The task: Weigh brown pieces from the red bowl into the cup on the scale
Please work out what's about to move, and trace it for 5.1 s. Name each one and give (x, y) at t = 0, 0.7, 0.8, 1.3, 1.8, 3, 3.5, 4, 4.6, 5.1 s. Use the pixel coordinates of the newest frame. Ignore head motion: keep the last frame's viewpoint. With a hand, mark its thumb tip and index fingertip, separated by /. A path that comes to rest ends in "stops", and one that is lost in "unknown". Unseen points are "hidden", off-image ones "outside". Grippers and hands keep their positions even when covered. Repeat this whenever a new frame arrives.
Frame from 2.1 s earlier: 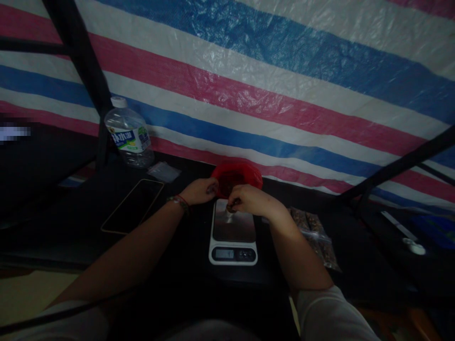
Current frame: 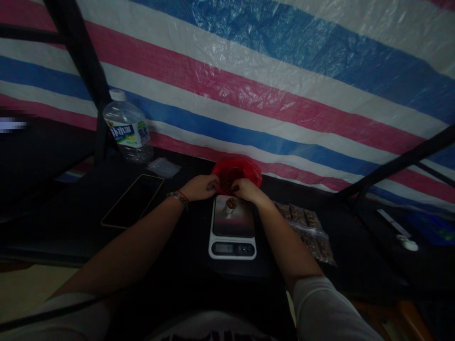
small clear plastic cup: (231, 205) (231, 205) (231, 205) (231, 205) (231, 205) (231, 205) (231, 205) (231, 205) (236, 187) (230, 186)
pinch of brown pieces: (235, 188) (239, 190) (237, 198) (233, 201) (232, 199) hidden hidden hidden hidden hidden
left hand: (216, 189)/(218, 188) (215, 189)/(217, 188) (215, 189)/(217, 188) (215, 189)/(218, 188) (215, 190)/(218, 188) (216, 190)/(217, 188) (216, 190)/(217, 188) (217, 190)/(218, 187) (221, 192)/(218, 187) (227, 197)/(223, 189)
right hand: (235, 193)/(230, 192) (240, 195)/(234, 195) (238, 202)/(232, 203) (238, 204)/(231, 208) (234, 200)/(230, 204) (241, 202)/(239, 202) (241, 199)/(236, 202) (241, 211)/(230, 195) (237, 194)/(231, 183) (230, 193)/(225, 180)

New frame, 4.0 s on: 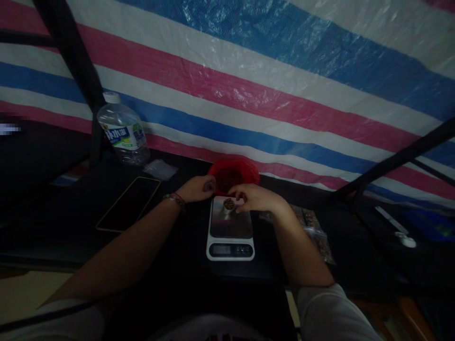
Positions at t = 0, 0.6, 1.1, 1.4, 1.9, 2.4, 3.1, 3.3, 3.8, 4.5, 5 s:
small clear plastic cup: (229, 206) (233, 188) (227, 187) (226, 186) (227, 179) (234, 192) (230, 207) stops
small clear zip bag: (209, 187) (210, 186) (215, 190) (215, 189) (212, 185) (203, 179) (217, 185) (224, 181) (224, 182) stops
left hand: (214, 191)/(216, 188) (218, 193)/(215, 187) (225, 197)/(221, 189) (226, 196)/(222, 187) (224, 191)/(221, 179) (214, 180)/(206, 168) (225, 194)/(218, 168) (222, 190)/(212, 163) (224, 188)/(224, 177) (216, 175)/(214, 175) (216, 177)/(214, 178)
right hand: (239, 211)/(228, 195) (235, 195)/(228, 184) (227, 194)/(222, 181) (225, 191)/(218, 182) (230, 186)/(223, 171) (234, 198)/(225, 190) (224, 186)/(222, 188) (238, 174)/(232, 175) (231, 178)/(226, 170) (228, 177)/(228, 179) (229, 178)/(228, 179)

